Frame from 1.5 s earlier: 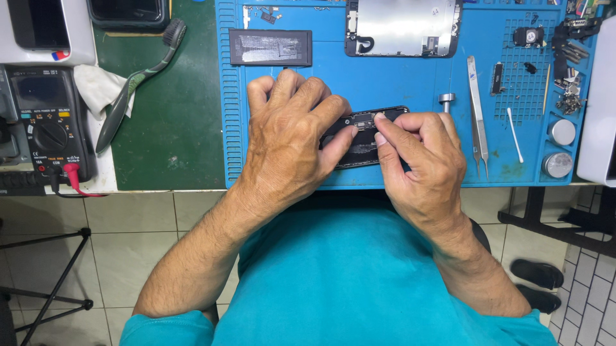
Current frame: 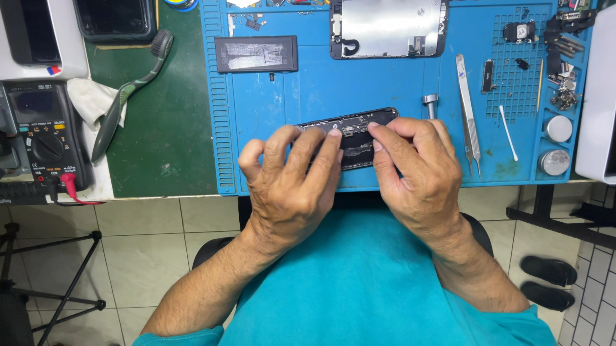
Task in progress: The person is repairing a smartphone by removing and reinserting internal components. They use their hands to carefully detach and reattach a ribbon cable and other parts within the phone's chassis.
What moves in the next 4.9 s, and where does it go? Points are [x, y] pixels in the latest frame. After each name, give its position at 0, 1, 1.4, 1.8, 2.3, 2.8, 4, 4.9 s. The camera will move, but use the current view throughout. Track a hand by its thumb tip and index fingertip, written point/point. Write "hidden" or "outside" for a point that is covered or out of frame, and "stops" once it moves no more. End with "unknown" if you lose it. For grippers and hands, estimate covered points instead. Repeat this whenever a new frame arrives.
left hand: [337, 146]/[335, 134] [328, 123]/[334, 121] [325, 130]/[328, 124] [322, 129]/[326, 125] [321, 131]/[323, 129] [320, 132]/[324, 128] [341, 138]/[341, 128] [342, 138]/[341, 128]
right hand: [380, 134]/[373, 125] [387, 134]/[371, 122] [381, 130]/[364, 121] [369, 135]/[368, 125] [356, 135]/[357, 129] [354, 129]/[353, 127] [367, 132]/[366, 132] [365, 131]/[365, 131]

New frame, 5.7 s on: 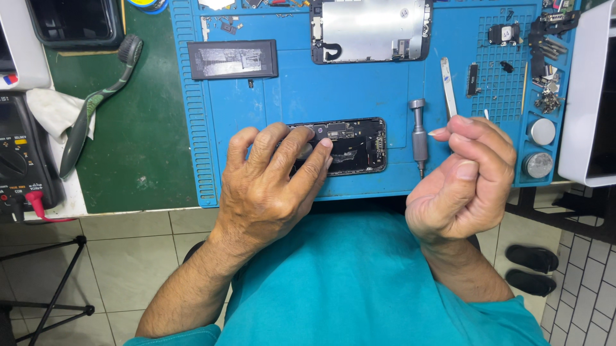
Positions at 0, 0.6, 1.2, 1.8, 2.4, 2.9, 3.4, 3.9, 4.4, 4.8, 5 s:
black open phone chassis: [336, 147] [335, 147] [334, 148] [334, 148] [332, 157] [322, 157] [325, 156] [322, 159] stops
phone logic board: [329, 130] [328, 130] [327, 131] [327, 131] [323, 140] [311, 140] [313, 138] [315, 137] stops
left hand: [329, 152]/[325, 144] [328, 153]/[324, 143] [326, 154]/[323, 144] [326, 154]/[322, 144] [291, 149]/[288, 116] [291, 181]/[250, 113] [292, 180]/[253, 117] [291, 180]/[255, 117] [291, 179]/[258, 120] stops
right hand: [469, 168]/[458, 144] [469, 171]/[455, 149] [465, 173]/[452, 148] [459, 171]/[443, 148] [375, 139]/[369, 132] [349, 137]/[353, 132] [348, 139]/[353, 132] [351, 138]/[358, 129] [353, 137]/[353, 113] [338, 144]/[337, 118] [341, 141]/[341, 121]

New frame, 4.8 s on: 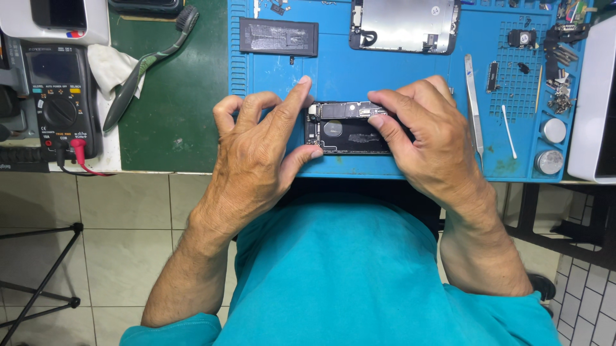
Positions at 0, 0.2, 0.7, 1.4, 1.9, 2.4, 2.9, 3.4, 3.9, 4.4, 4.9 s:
black open phone chassis: [357, 129] [357, 129] [357, 130] [358, 122] [358, 117] [358, 118] [359, 118] [361, 119] [362, 120] [366, 119] [373, 118]
phone logic board: [350, 111] [353, 111] [365, 81] [336, 65] stops
left hand: [323, 151]/[303, 83] [323, 153]/[304, 85] [327, 160]/[289, 79] [358, 106]/[358, 112] [348, 125]/[360, 108] [349, 123]/[361, 109] [353, 121]/[361, 110] [352, 118]/[360, 107] [356, 113]/[353, 108] [351, 104]/[363, 108] [359, 104]/[368, 103]
right hand: [373, 116]/[374, 94] [376, 114]/[376, 96] [388, 87]/[392, 69] [387, 112]/[380, 98] [388, 113]/[377, 104] [389, 113]/[376, 106] [392, 112]/[379, 105] [397, 111]/[381, 105] [399, 111]/[382, 107] [410, 109]/[394, 100] [403, 123]/[418, 72]

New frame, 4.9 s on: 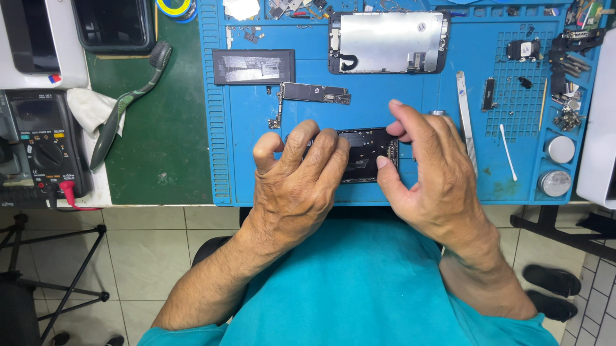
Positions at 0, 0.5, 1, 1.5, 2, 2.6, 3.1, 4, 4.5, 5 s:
gray precision screwdriver: [437, 114] [436, 136] [436, 157] [440, 158] [445, 151] [455, 146] [449, 157] stops
left hand: [330, 145]/[341, 141] [339, 143]/[350, 145] [375, 153]/[378, 133] [367, 136]/[369, 138] [361, 129]/[359, 144] [360, 135]/[360, 141] [354, 135]/[355, 141] [351, 136]/[352, 142] [353, 140]/[351, 150] [350, 137]/[357, 145]
right hand: [385, 153]/[395, 105] [378, 172]/[400, 103] [381, 191]/[397, 108] [387, 190]/[400, 117] [388, 174]/[399, 149] [386, 168]/[394, 169] [391, 168]/[391, 171] [386, 176]/[391, 167] [391, 170]/[390, 165] [396, 171]/[393, 164]

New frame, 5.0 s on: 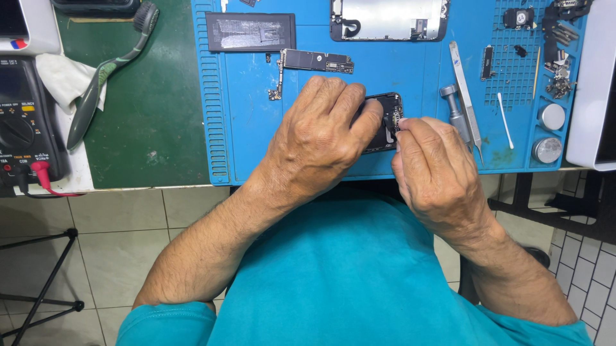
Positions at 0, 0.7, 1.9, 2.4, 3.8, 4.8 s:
left hand: [362, 97]/[368, 108] [366, 102]/[365, 113] [366, 98]/[369, 101] [350, 106]/[359, 101] [355, 103]/[356, 98] [357, 104]/[355, 104]
right hand: [404, 137]/[402, 129] [399, 143]/[394, 127] [404, 99]/[405, 106] [405, 100]/[404, 101] [384, 112]/[384, 85] [387, 112]/[383, 91]

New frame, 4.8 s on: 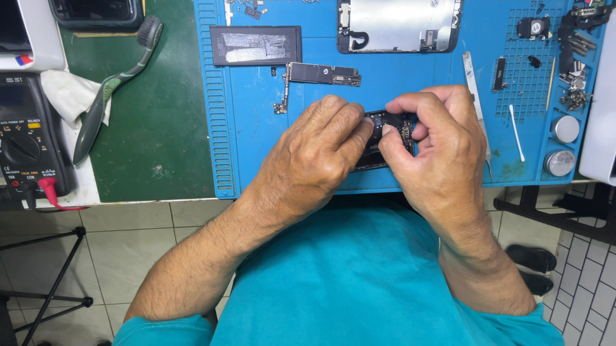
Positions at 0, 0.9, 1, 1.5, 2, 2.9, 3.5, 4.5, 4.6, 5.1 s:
left hand: [364, 125]/[362, 124] [365, 122]/[360, 128] [367, 123]/[361, 127] [369, 123]/[363, 123] [361, 132]/[367, 115] [357, 144]/[354, 126] [355, 135]/[356, 128] stops
right hand: [394, 128]/[391, 107] [399, 129]/[383, 118] [400, 131]/[381, 118] [407, 139]/[385, 119] [405, 137]/[380, 116] [407, 133]/[383, 116] [397, 135]/[383, 117] [399, 138]/[382, 116] [400, 136]/[384, 116] [395, 139]/[382, 118]

